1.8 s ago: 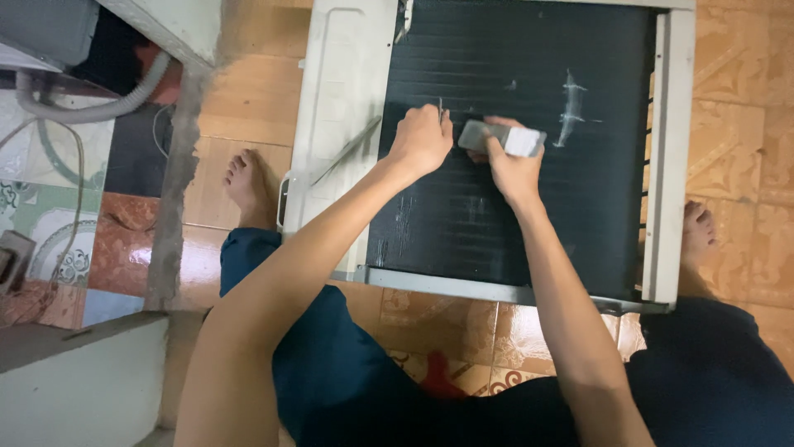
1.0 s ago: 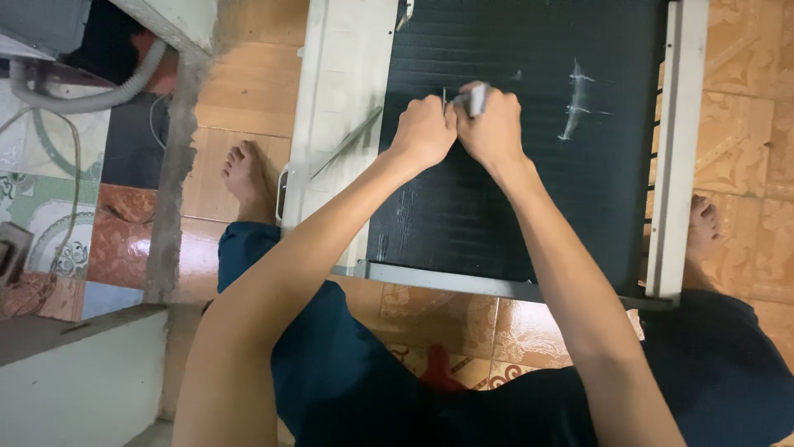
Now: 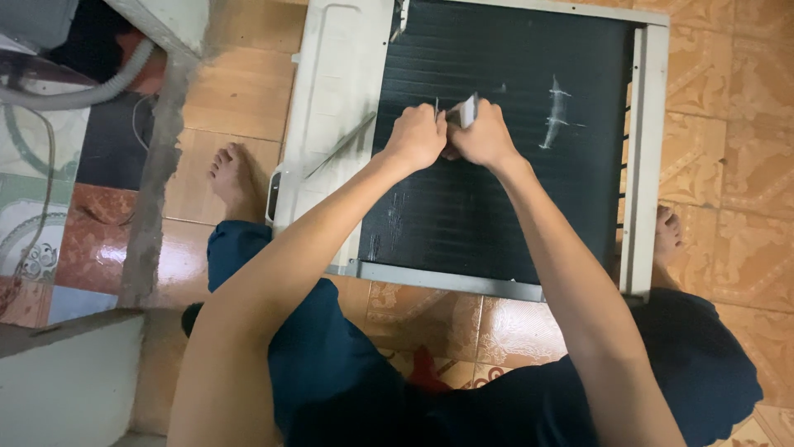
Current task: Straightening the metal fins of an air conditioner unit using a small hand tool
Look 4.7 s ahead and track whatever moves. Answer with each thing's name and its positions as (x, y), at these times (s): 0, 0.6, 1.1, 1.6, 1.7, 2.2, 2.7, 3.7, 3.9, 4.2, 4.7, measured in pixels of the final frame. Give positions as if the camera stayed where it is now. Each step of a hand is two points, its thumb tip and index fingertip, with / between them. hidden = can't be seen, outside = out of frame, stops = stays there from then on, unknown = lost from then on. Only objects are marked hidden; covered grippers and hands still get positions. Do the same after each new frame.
bent metal strip with white label: (464, 113) (488, 131) (484, 133) (475, 125) (478, 128) (482, 133) (487, 143) (478, 138) (480, 139) (476, 141) (465, 127)
right hand: (435, 135)/(445, 127) (466, 133)/(459, 122) (464, 133)/(458, 124) (451, 140)/(442, 131) (453, 140)/(442, 127) (461, 132)/(454, 125) (469, 141)/(460, 130) (460, 143)/(451, 132) (459, 145)/(450, 132) (456, 142)/(449, 132) (448, 131)/(446, 124)

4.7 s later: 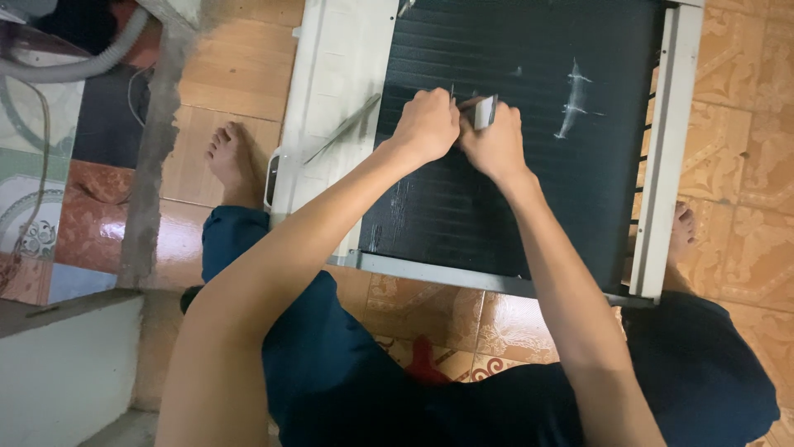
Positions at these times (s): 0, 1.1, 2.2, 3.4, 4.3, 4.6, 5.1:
small flat metal blade: (453, 94) (449, 94) (452, 97) (453, 91) (455, 91) (455, 90) (430, 110)
bent metal strip with white label: (478, 113) (492, 115) (545, 122) (494, 122) (496, 118) (571, 83) (571, 213)
right hand: (460, 117)/(458, 110) (467, 123)/(460, 112) (526, 114)/(523, 100) (474, 124)/(469, 112) (470, 121)/(466, 110) (551, 85)/(545, 70) (547, 234)/(540, 207)

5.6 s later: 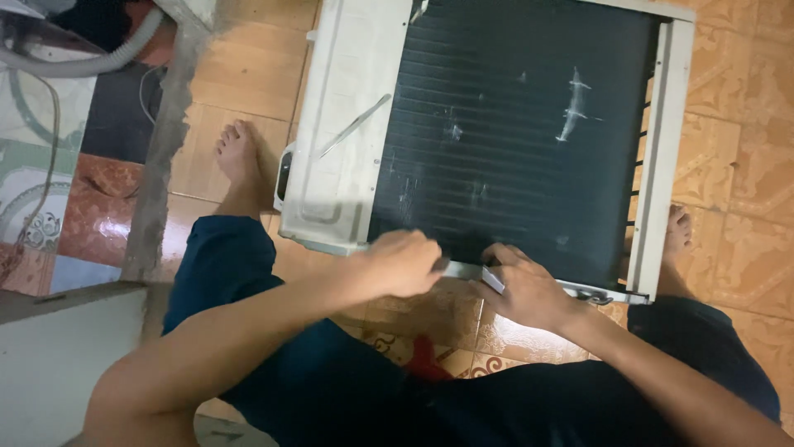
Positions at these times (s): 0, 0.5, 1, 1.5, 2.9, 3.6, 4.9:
small flat metal blade: (440, 264) (434, 259) (433, 258) (433, 259) (444, 101) (448, 102) (449, 96)
bent metal strip with white label: (493, 279) (487, 276) (486, 273) (493, 276) (571, 128) (542, 135) (497, 125)
left hand: (431, 275)/(422, 275) (423, 263)/(427, 234) (429, 268)/(424, 233) (431, 268)/(422, 236) (441, 117)/(450, 95) (452, 115)/(455, 102) (454, 96)/(452, 111)
right hand: (477, 291)/(490, 287) (476, 284)/(487, 281) (473, 286)/(495, 282) (480, 289)/(502, 283) (538, 134)/(538, 118) (508, 142)/(514, 128) (469, 128)/(477, 103)

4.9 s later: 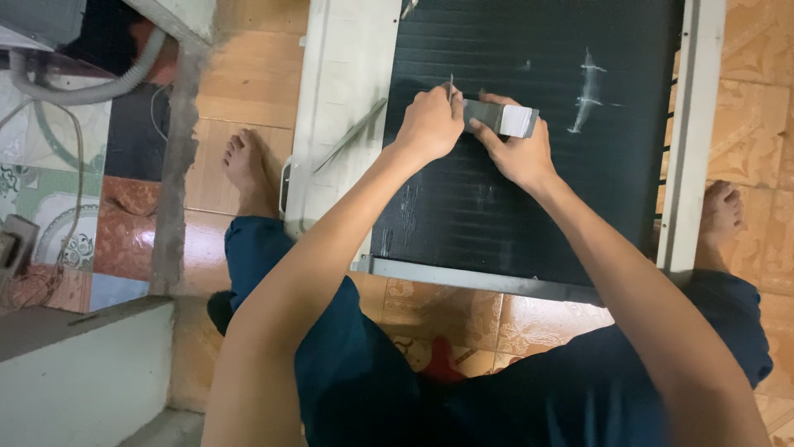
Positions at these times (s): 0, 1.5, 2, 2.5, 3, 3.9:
bent metal strip with white label: (501, 119) (500, 120) (502, 123) (500, 119) (500, 117) (491, 101)

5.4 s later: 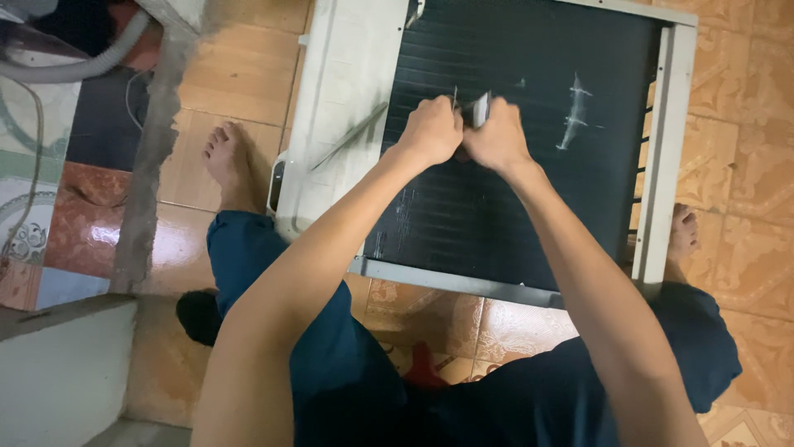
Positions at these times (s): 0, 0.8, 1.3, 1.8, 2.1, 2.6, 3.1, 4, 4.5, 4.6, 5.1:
small flat metal blade: (455, 99) (457, 107) (459, 108) (457, 92) (460, 90) (460, 93) (467, 147) (448, 94) (451, 98) (452, 99) (464, 101)
bent metal strip with white label: (478, 110) (486, 120) (564, 149) (538, 161) (534, 162) (550, 150) (536, 159) (530, 152) stops
left hand: (456, 114)/(450, 119) (457, 119)/(453, 129) (458, 114)/(453, 132) (455, 99)/(453, 118) (461, 95)/(458, 114) (470, 94)/(463, 104) (478, 136)/(503, 115) (455, 93)/(454, 106) (457, 93)/(452, 106) (456, 94)/(452, 108) (460, 110)/(457, 118)
right hand: (451, 127)/(472, 123) (464, 135)/(463, 126) (543, 153)/(541, 138) (517, 162)/(522, 146) (514, 167)/(520, 148) (527, 148)/(537, 120) (547, 156)/(542, 116) (543, 160)/(549, 116) (540, 160)/(548, 115) (540, 161)/(545, 117) (533, 157)/(545, 116)

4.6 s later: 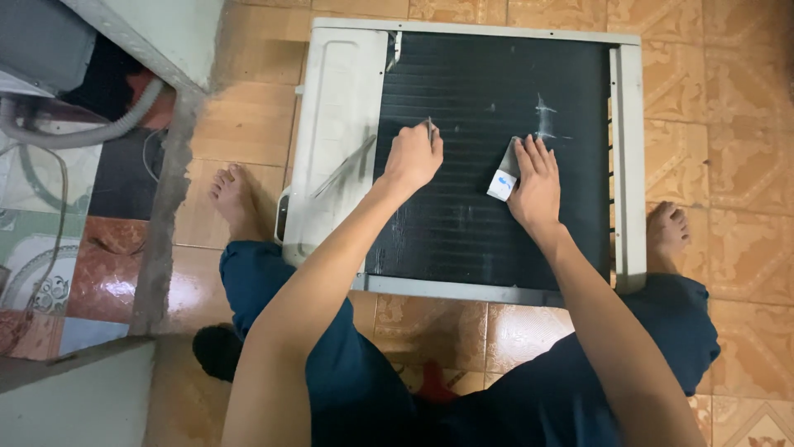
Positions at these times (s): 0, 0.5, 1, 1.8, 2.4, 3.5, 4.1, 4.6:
bent metal strip with white label: (505, 173) (505, 173) (489, 137) (471, 139) (454, 126) (457, 131) (469, 139) (487, 152)
right hand: (517, 179)/(515, 140) (509, 176)/(515, 139) (475, 130)/(475, 140) (452, 138)/(461, 171) (443, 138)/(443, 120) (430, 146)/(449, 137) (439, 155)/(437, 145) (465, 151)/(466, 142)

